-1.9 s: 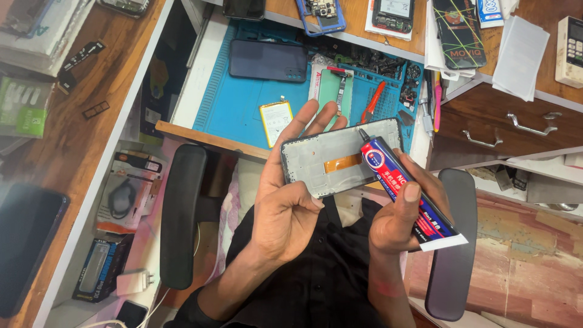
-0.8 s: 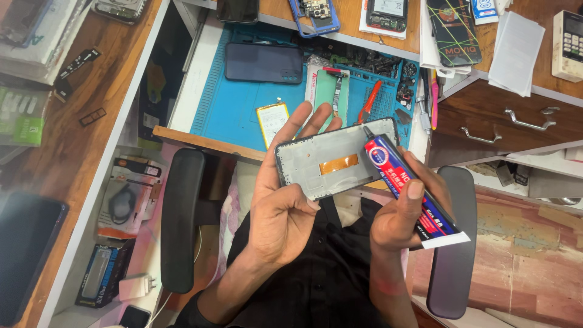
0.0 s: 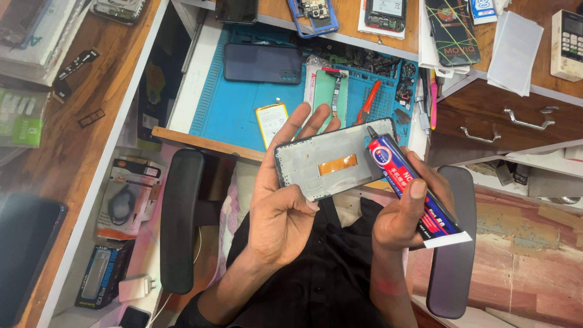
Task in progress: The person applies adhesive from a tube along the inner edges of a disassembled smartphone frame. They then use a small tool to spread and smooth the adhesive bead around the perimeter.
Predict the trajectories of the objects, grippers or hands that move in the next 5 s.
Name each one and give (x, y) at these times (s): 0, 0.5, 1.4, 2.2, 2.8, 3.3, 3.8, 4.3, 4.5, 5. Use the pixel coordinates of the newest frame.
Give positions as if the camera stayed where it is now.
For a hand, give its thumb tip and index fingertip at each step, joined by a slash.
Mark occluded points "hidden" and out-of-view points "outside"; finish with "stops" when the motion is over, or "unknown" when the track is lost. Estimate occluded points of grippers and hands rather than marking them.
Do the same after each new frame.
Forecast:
blue and red adhesive tube: (414, 190) (414, 190) (420, 188) (418, 191) (425, 189) (423, 190) (428, 189) (428, 187) (426, 188) (431, 187)
right hand: (418, 181)/(415, 159) (419, 183)/(418, 160) (425, 179)/(423, 158) (425, 184)/(421, 161) (431, 180)/(427, 160) (430, 180)/(427, 160) (434, 179)/(430, 158) stops

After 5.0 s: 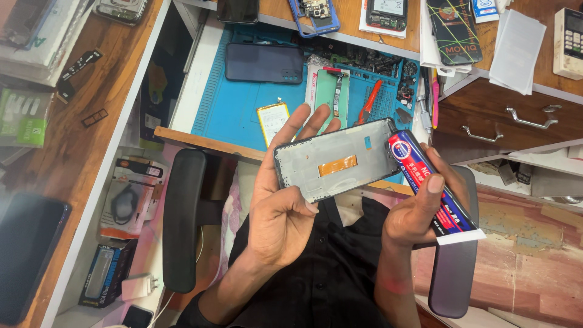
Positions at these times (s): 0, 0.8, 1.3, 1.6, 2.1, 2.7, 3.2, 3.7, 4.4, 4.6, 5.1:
gray smartphone frame: (339, 159) (341, 158) (346, 194) (340, 196) (335, 196) stops
blue and red adhesive tube: (432, 186) (422, 157) (430, 158) (440, 158) (407, 193) stops
right hand: (436, 178)/(432, 157) (460, 157)/(424, 142) (466, 147)/(428, 146) (477, 156)/(436, 145) (403, 190)/(407, 163) stops

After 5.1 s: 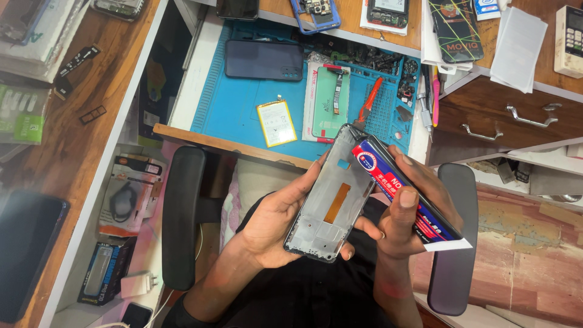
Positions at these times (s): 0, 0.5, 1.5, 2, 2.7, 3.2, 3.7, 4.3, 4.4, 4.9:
left hand: (309, 161)/(364, 163) (311, 161)/(366, 163) (309, 161)/(361, 158) (310, 164)/(352, 146) (310, 163)/(351, 145) (309, 164)/(350, 143) (308, 161)/(354, 150) (308, 162)/(353, 149) (307, 162)/(353, 149) (308, 160)/(359, 154)

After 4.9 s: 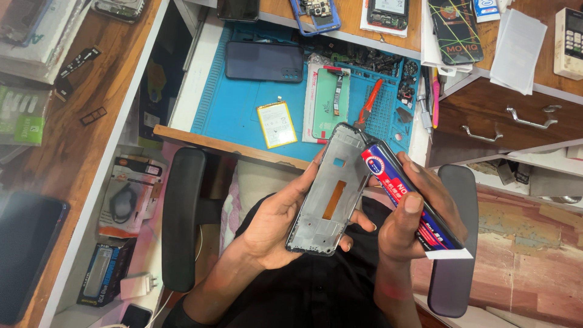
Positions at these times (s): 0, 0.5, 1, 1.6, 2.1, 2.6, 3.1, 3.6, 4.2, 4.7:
left hand: (308, 161)/(359, 155) (305, 162)/(353, 152) (305, 161)/(358, 159) (301, 159)/(358, 158) (304, 162)/(361, 167) stops

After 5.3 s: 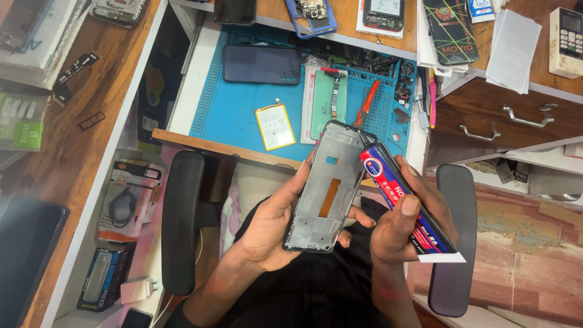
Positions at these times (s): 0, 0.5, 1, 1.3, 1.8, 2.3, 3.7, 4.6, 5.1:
left hand: (299, 160)/(356, 163) (298, 160)/(355, 160) (297, 158)/(354, 158) (297, 158)/(355, 159) (294, 157)/(350, 156) (294, 158)/(351, 152) (295, 157)/(352, 150) (293, 156)/(347, 146) (296, 159)/(346, 145)
right hand: (412, 196)/(413, 172) (413, 197)/(414, 171) (414, 196)/(414, 172) (413, 195)/(413, 171) (412, 195)/(414, 169) (417, 196)/(417, 170) stops

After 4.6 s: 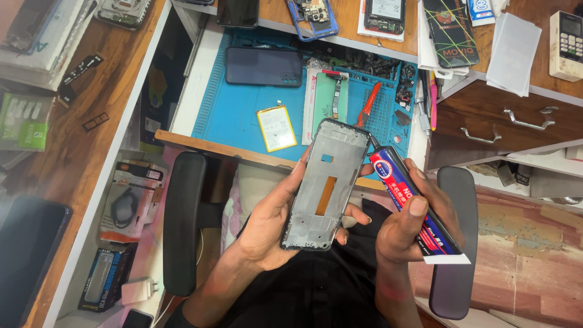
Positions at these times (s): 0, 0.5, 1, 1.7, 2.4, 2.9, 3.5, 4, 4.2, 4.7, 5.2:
gray smartphone frame: (325, 185) (327, 185) (325, 186) (325, 183) (324, 183) (324, 183) (325, 182) (323, 182) (322, 181) (276, 158) (276, 172)
blue and red adhesive tube: (414, 203) (413, 205) (413, 205) (410, 205) (408, 204) (409, 210) (408, 210) (406, 207) (403, 210) (377, 169) (363, 184)
left hand: (294, 157)/(348, 147) (297, 160)/(347, 146) (297, 159)/(349, 147) (296, 161)/(339, 138) (297, 162)/(334, 135) (297, 160)/(335, 135) (298, 163)/(332, 135) (298, 162)/(329, 136) (297, 160)/(328, 132) (283, 195)/(224, 118) (296, 216)/(276, 126)
right hand: (421, 198)/(420, 174) (421, 198)/(419, 174) (420, 200)/(419, 175) (416, 198)/(417, 173) (415, 197)/(416, 172) (414, 200)/(417, 175) (412, 200)/(413, 176) (409, 197)/(411, 173) (408, 200)/(410, 178) (404, 163)/(380, 159) (399, 168)/(367, 169)

